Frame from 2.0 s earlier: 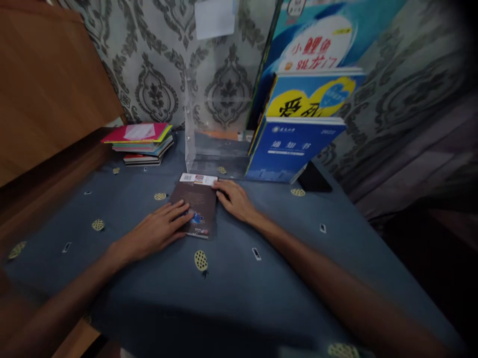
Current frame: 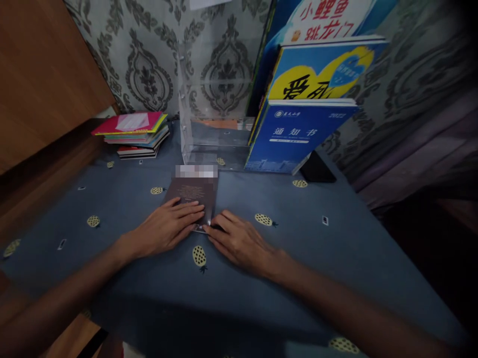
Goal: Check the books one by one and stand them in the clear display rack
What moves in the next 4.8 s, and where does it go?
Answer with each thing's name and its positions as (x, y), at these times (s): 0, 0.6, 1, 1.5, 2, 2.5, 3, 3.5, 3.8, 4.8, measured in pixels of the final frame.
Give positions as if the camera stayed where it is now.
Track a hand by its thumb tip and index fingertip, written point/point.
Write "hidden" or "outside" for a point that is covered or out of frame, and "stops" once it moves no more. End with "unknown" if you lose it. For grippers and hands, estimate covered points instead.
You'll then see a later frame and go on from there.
blue illustrated paperback with brown back: (190, 197) (190, 197) (190, 197) (190, 197) (189, 231) (195, 237) (196, 255) (197, 251) stops
left hand: (194, 226)/(206, 215) (215, 183)/(222, 175) (199, 191)/(205, 179) (176, 195)/(179, 181) (173, 213)/(180, 194) (166, 228)/(170, 202) (160, 271)/(171, 267) (183, 227)/(192, 211) (185, 227)/(194, 212) unknown
right hand: (209, 235)/(204, 234) (209, 237)/(204, 231) (210, 227)/(203, 222) (201, 189)/(200, 175) (197, 243)/(203, 217) (221, 239)/(221, 220) (236, 268)/(218, 260) (191, 234)/(181, 216) (223, 221)/(217, 206) (222, 195)/(224, 197)

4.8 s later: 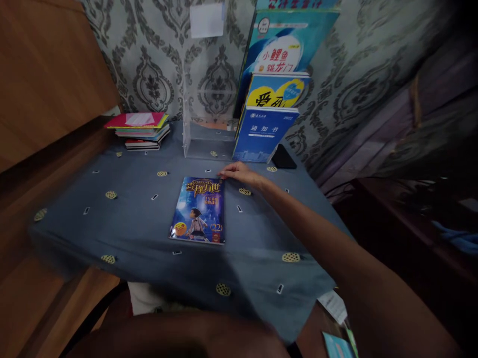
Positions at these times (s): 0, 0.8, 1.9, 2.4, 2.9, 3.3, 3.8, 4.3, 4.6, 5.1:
blue illustrated paperback with brown back: (199, 209) (199, 209) (199, 191) (197, 195) (198, 193) (198, 194) (184, 189) stops
right hand: (218, 173)/(219, 176) (217, 167)/(213, 167) (222, 215)/(212, 209) (224, 211)/(213, 207) (223, 215)/(214, 211) (219, 218)/(211, 214) (209, 220)/(199, 218) (227, 187)/(218, 179) (225, 185)/(217, 173) (226, 184)/(217, 168)

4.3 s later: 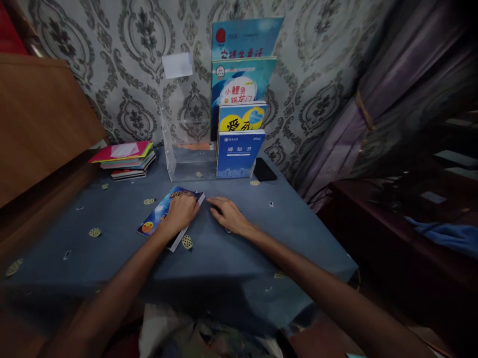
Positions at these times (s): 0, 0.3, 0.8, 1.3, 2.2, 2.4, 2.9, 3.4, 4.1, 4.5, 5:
blue illustrated paperback with brown back: (171, 216) (171, 216) (171, 216) (171, 215) (177, 218) (178, 219) (174, 221) (175, 218) (204, 182) (210, 178) (243, 139)
left hand: (197, 202)/(194, 204) (196, 201)/(194, 205) (196, 200)/(194, 204) (196, 207)/(195, 205) (177, 234)/(181, 226) (170, 213)/(169, 201) (166, 206)/(166, 203) (165, 201)/(166, 198) (191, 182)/(192, 171) (197, 183)/(197, 175) (221, 145)/(222, 143)
right hand: (212, 209)/(202, 201) (210, 207)/(201, 196) (211, 205)/(201, 191) (211, 206)/(200, 198) (187, 224)/(192, 206) (184, 240)/(189, 210) (187, 238)/(191, 210) (194, 223)/(203, 195) (221, 187)/(221, 182) (226, 188)/(225, 182) (255, 147)/(258, 131)

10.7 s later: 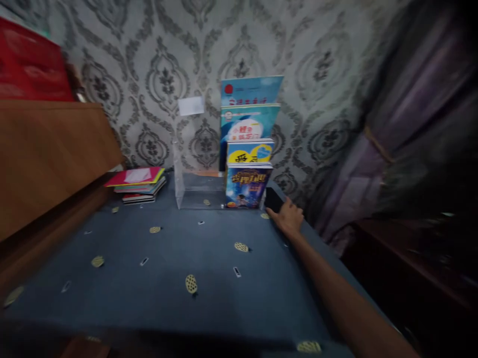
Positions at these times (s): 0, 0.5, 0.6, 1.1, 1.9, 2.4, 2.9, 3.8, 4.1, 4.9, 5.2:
pink picture book: (134, 176) (134, 176) (134, 176) (134, 178) (154, 234) (194, 254) (203, 251) stops
right hand: (267, 208)/(285, 199) (275, 216)/(286, 209) (274, 218)/(285, 209) (274, 218)/(282, 208) (270, 219)/(279, 211) (231, 235)/(226, 234) (205, 251)/(199, 240) (212, 229)/(211, 215) (219, 218)/(213, 210) (224, 236)/(215, 224) (233, 251)/(221, 240)

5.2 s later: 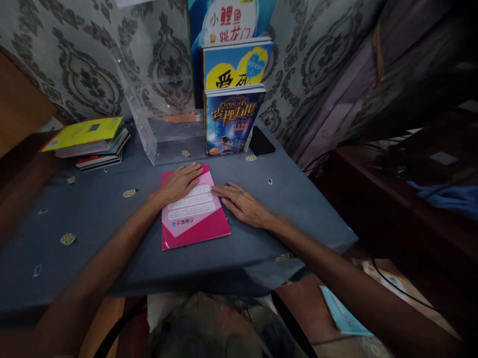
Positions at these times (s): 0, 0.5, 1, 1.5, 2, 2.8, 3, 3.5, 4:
pink picture book: (192, 205) (192, 205) (192, 205) (192, 205) (192, 205) (190, 208) (192, 219) (200, 262) (186, 171)
left hand: (198, 179)/(203, 169) (210, 232)/(223, 223) (213, 242)/(227, 234) (177, 194)/(179, 178) (172, 203)/(176, 184) (184, 250)/(191, 219) (188, 283)/(194, 236) (170, 311)/(200, 296) (168, 192)/(163, 174)
right hand: (221, 199)/(207, 191) (220, 196)/(208, 187) (215, 210)/(208, 191) (213, 227)/(207, 190) (212, 227)/(207, 190) (204, 258)/(193, 229) (217, 276)/(204, 245) (249, 286)/(227, 274) (219, 188)/(213, 188)

